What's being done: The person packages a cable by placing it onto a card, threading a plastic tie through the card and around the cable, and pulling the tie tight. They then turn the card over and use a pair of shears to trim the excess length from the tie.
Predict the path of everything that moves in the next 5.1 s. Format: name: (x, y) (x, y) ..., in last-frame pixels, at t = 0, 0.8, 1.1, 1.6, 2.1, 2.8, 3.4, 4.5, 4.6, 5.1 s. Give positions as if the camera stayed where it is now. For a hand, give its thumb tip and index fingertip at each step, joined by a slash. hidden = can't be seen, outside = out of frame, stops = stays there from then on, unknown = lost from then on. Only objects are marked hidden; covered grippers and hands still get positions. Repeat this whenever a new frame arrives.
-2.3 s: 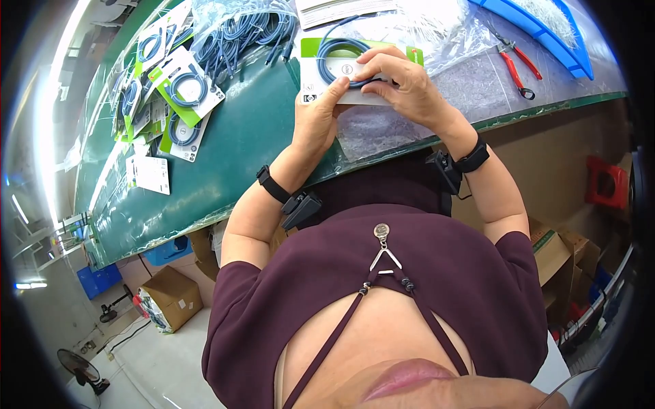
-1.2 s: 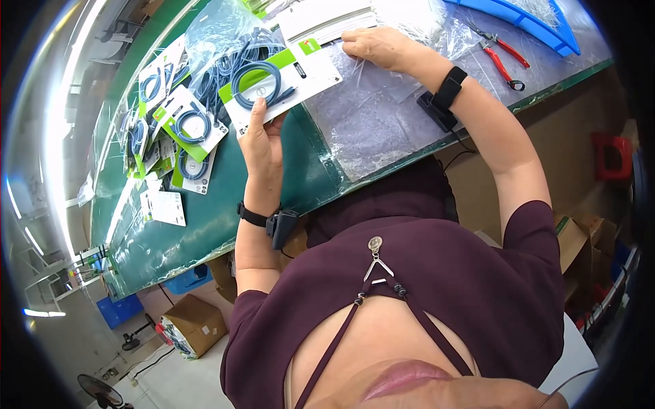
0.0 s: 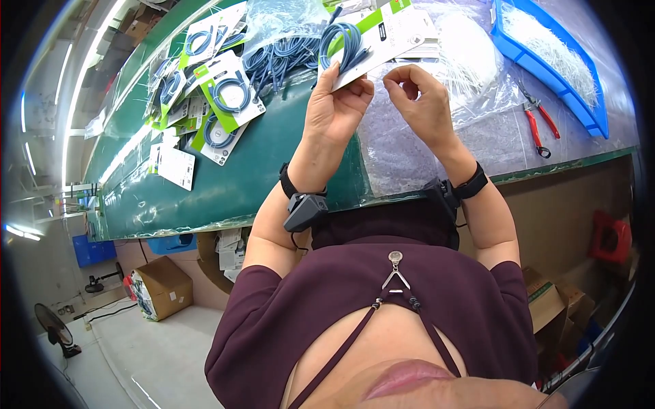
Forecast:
green and white packaging card: (375, 43) (380, 49) (382, 56) (385, 63) (386, 75) (386, 77) (401, 77) (469, 156) (471, 162) (472, 163)
coiled blue cable: (342, 47) (348, 51) (351, 55) (358, 60) (367, 69) (380, 73) (405, 79) hidden hidden hidden
white plastic tie: (379, 82) (372, 93) (380, 95) (377, 107) (380, 110) (384, 114) (401, 102) hidden hidden hidden
left hand: (333, 63)/(344, 60) (342, 68)/(348, 64) (350, 74)/(354, 70) (355, 78)/(360, 72) (362, 88)/(366, 77) (371, 93)/(369, 82) (385, 107)/(378, 94) (428, 165)/(450, 154) (427, 169)/(452, 161) (425, 175)/(453, 172)
right hand: (389, 83)/(390, 79) (383, 84)/(383, 78) (389, 89)/(393, 76) (408, 90)/(414, 80) (399, 103)/(399, 90) (402, 120)/(394, 108) (410, 116)/(407, 111) (416, 172)/(417, 128) (418, 174)/(420, 132) (424, 154)/(427, 125)

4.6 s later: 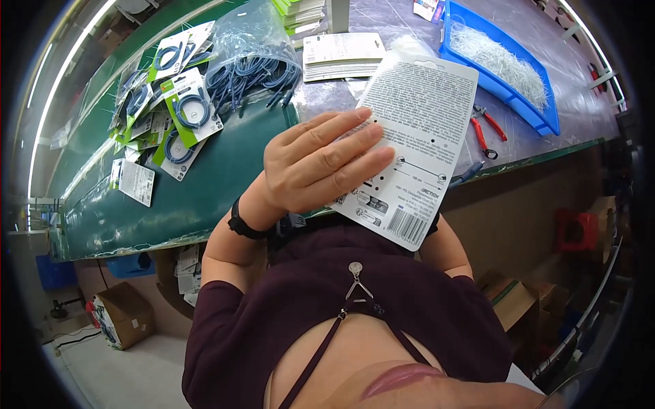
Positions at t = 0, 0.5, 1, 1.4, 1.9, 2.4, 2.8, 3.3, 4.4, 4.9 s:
green and white packaging card: (407, 150) (409, 152) (401, 155) (361, 92) (352, 92) (350, 93) (349, 99) (384, 154) (380, 154) (357, 114)
coiled blue cable: hidden hidden hidden (364, 100) (358, 97) (360, 99) (361, 102) hidden hidden (350, 115)
white plastic tie: hidden hidden hidden (367, 127) (358, 114) (352, 112) (349, 115) hidden hidden (355, 148)
left hand: (369, 162)/(388, 149) (367, 167)/(391, 159) (365, 166)/(385, 155) (343, 118)/(339, 107) (340, 113)/(333, 107) (340, 119)/(330, 110) (340, 125)/(331, 112) (354, 163)/(357, 147) (353, 165)/(362, 153) (327, 131)/(322, 112)
right hand: (363, 174)/(364, 136) (368, 156)/(371, 130) (368, 145)/(371, 129) (380, 127)/(386, 111) (373, 122)/(372, 115) (369, 120)/(366, 113) (365, 124)/(362, 117) (362, 138)/(365, 126) (362, 158)/(371, 142) (371, 132)/(371, 113)

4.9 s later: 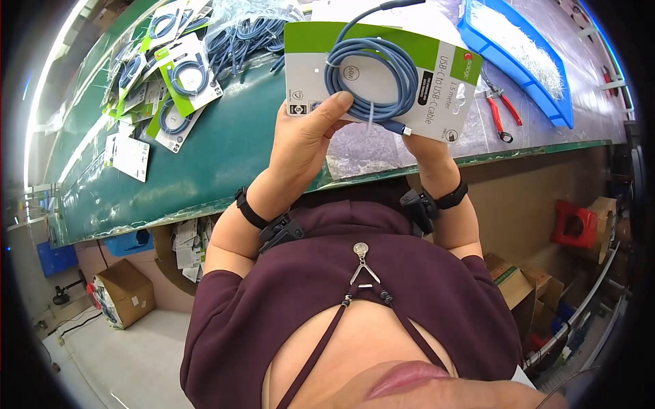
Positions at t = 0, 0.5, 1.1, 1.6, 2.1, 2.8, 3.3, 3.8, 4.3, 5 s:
green and white packaging card: (379, 80) (373, 73) (359, 66) (368, 63) (362, 91) (354, 71) (357, 82) (357, 85) (332, 81) (316, 71)
coiled blue cable: (370, 80) (368, 77) (354, 66) (365, 60) (359, 102) (373, 79) (373, 83) (374, 87) (346, 80) (323, 65)
white plastic tie: (370, 118) (362, 104) (350, 93) (382, 81) (386, 105) (379, 61) (372, 64) (358, 63) (344, 63) (319, 48)
left hand: (343, 96)/(337, 75) (337, 92)/(339, 72) (321, 78)/(333, 69) (306, 65)/(332, 56) (322, 77)/(341, 79) (343, 86)/(348, 81) (352, 97)/(348, 83) (354, 100)/(352, 83) (326, 92)/(321, 75) (298, 80)/(299, 69)
right hand: (390, 101)/(391, 80) (383, 95)/(386, 75) (374, 93)/(375, 72) (405, 70)/(387, 66) (397, 87)/(379, 89) (364, 104)/(368, 87) (376, 105)/(377, 78) (378, 105)/(377, 72) (368, 98)/(371, 84) (411, 82)/(412, 79)

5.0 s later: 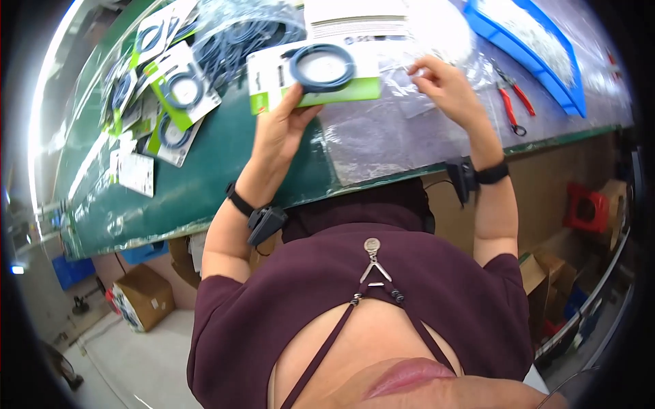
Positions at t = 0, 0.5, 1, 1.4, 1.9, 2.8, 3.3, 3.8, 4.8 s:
green and white packaging card: (314, 74) (337, 46) (305, 40) (306, 40) (307, 39) (311, 38) (310, 37) (309, 36) (348, 46)
coiled blue cable: (321, 66) (334, 41) hidden hidden hidden hidden hidden hidden (363, 41)
white plastic tie: (315, 48) (331, 29) hidden hidden hidden hidden hidden hidden (342, 15)
white plastic tie: (405, 70) (375, 98) (349, 79) (343, 83) (343, 83) (347, 81) (347, 83) (351, 86) (359, 91)
left hand: (296, 85)/(296, 72) (307, 65)/(325, 64) (296, 69)/(312, 65) (297, 70)/(313, 65) (297, 70)/(312, 64) (304, 74)/(317, 66) (304, 75)/(316, 66) (304, 74)/(317, 65) (333, 70)/(339, 53)
right hand: (419, 79)/(420, 75) (390, 98)/(389, 87) (384, 88)/(388, 84) (378, 89)/(382, 86) (380, 90)/(382, 87) stops

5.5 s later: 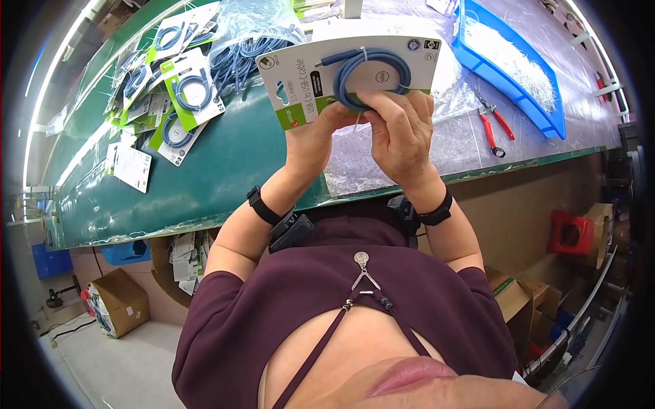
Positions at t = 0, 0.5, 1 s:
green and white packaging card: (350, 78) (340, 75) (374, 130)
coiled blue cable: (372, 79) (355, 74) hidden
white plastic tie: (364, 53) (344, 50) hidden
left hand: (343, 104)/(341, 85) (326, 96)/(332, 84) (356, 131)/(357, 103)
right hand: (368, 109)/(367, 95) (364, 123)/(352, 117) (371, 129)/(366, 121)

